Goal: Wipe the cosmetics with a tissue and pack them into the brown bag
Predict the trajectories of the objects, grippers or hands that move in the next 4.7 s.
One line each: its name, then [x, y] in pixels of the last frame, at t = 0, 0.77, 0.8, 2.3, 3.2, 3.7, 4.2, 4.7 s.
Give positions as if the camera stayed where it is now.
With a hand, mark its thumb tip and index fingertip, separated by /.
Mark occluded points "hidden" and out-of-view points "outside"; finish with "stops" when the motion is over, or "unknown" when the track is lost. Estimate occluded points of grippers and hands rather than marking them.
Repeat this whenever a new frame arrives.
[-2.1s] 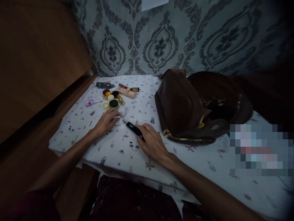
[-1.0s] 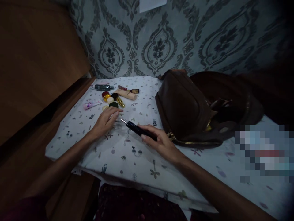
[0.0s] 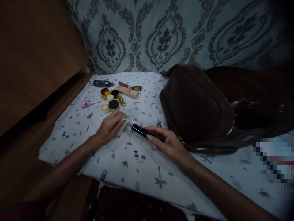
black cosmetic tube with silver cap: [144, 132] [141, 140] [141, 140] [138, 134] stops
white tissue: [126, 124] [125, 136] [125, 136] [121, 132] stops
left hand: [124, 121]/[128, 119] [130, 123]/[121, 133] [130, 122]/[120, 133] [125, 119]/[117, 130] stops
right hand: [146, 135]/[141, 130] [143, 145]/[136, 135] [143, 145]/[137, 134] [144, 138]/[142, 133] [144, 137]/[147, 135] [146, 140]/[147, 133] [146, 136]/[145, 136] [146, 139]/[145, 132]

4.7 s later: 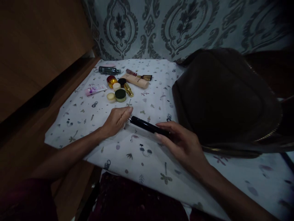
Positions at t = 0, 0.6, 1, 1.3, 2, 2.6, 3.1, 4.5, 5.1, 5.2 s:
black cosmetic tube with silver cap: [147, 126] [146, 133] [149, 135] [145, 133] [147, 127] [134, 112] [137, 116] [137, 118] [152, 113] [147, 102]
white tissue: [126, 123] hidden hidden hidden [129, 112] [138, 125] [123, 124] [132, 129] [134, 131] [134, 128]
left hand: [134, 108]/[123, 119] [133, 110]/[126, 120] [136, 118]/[133, 124] [137, 112]/[128, 123] [130, 94]/[134, 99] [144, 116]/[139, 115] [130, 124]/[125, 120] [122, 117]/[128, 116] [139, 117]/[142, 112] [147, 114]/[147, 109]
right hand: [155, 134]/[154, 126] [153, 132]/[144, 138] [155, 131]/[147, 139] [154, 138]/[147, 130] [150, 133]/[145, 124] [147, 118]/[147, 119] [155, 112]/[159, 116] [153, 121]/[155, 122] [184, 120]/[180, 114] [186, 127]/[191, 102]

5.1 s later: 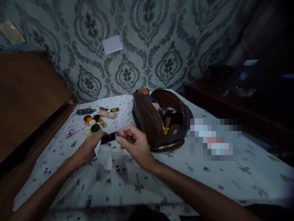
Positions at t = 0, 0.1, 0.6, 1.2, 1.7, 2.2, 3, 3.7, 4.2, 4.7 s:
black cosmetic tube with silver cap: [109, 138] [107, 131] [131, 128] [200, 143] [218, 105] [167, 90] hidden hidden hidden hidden
white tissue: [104, 155] [101, 152] [126, 149] [159, 144] [156, 125] [158, 126] [160, 126] [160, 128] [156, 132] [119, 134]
left hand: [105, 143]/[108, 138] [107, 139]/[110, 135] [133, 132]/[144, 136] [164, 140]/[167, 139] [140, 121]/[157, 116] [138, 126]/[160, 116] [137, 128]/[162, 113] [140, 126]/[159, 116] [140, 127]/[157, 115] [112, 137]/[120, 127]
right hand: [115, 137]/[119, 134] [116, 140]/[121, 126] [139, 143]/[133, 146] [179, 155]/[173, 138] [219, 115]/[213, 111] [167, 93]/[164, 90] [148, 100]/[143, 98] [144, 95]/[142, 95] unknown

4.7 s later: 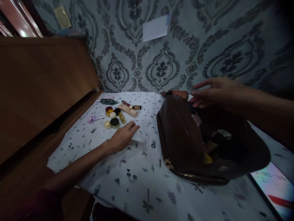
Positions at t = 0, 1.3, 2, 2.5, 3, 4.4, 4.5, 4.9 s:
white tissue: [137, 137] [98, 118] [98, 111] hidden hidden [121, 139] [120, 140] [118, 137]
pale pink tube with silver cap: [108, 97] [108, 97] [108, 97] [106, 97] hidden [123, 155] stops
left hand: [129, 137]/[139, 130] [97, 120]/[94, 117] [94, 112]/[95, 109] [104, 102]/[102, 100] unknown
right hand: [187, 90]/[190, 90] [119, 149]/[119, 150] [120, 148]/[119, 151] [121, 147]/[121, 151] [121, 145]/[122, 146] [125, 158]/[124, 149] [123, 161]/[125, 148] [122, 164]/[124, 150]

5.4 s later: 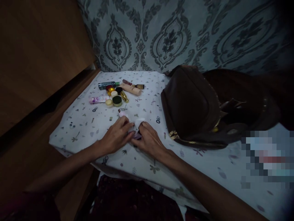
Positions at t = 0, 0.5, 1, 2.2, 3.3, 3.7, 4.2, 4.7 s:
white tissue: [138, 124] [123, 112] [123, 112] [127, 116] [135, 120] [133, 118] [123, 119] [119, 121]
pale pink tube with silver cap: [132, 128] [130, 127] [133, 124] [135, 127] [146, 121] [150, 115] [133, 121] [132, 122]
left hand: [134, 131]/[136, 126] [124, 111]/[123, 109] [128, 108]/[127, 107] [133, 98]/[132, 111] [138, 106]/[137, 114] [142, 127]/[141, 117] [127, 123]/[125, 117] [122, 110]/[127, 109]
right hand: [131, 136]/[133, 130] [131, 137]/[130, 126] [135, 133]/[131, 118] [128, 131]/[129, 120] [143, 118]/[142, 113] [148, 112]/[146, 108] [140, 124]/[139, 117] [140, 127]/[139, 123]

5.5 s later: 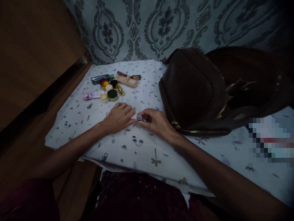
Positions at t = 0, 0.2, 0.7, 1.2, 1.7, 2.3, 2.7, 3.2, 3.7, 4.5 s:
white tissue: hidden hidden hidden [139, 120] [116, 113] [110, 111] [120, 105] [127, 113] [122, 112] [127, 104]
pale pink tube with silver cap: [136, 117] [129, 117] [125, 116] [122, 115] [126, 115] [126, 111] [131, 111] [132, 113] [130, 111] [137, 109]
left hand: [137, 121]/[132, 115] [123, 117]/[122, 112] [109, 113]/[107, 113] [141, 125]/[143, 111] [118, 116]/[115, 111] [114, 112]/[111, 112] [124, 108]/[123, 98] [127, 116]/[126, 111] [121, 114]/[121, 111] [121, 105]/[126, 93]
right hand: [137, 122]/[137, 118] [137, 121]/[137, 118] [138, 121]/[135, 111] [141, 119]/[142, 120] [137, 116]/[138, 117] [138, 115]/[138, 109] [139, 111]/[141, 113] [139, 108]/[144, 116] [138, 113]/[140, 108] [143, 106]/[149, 111]

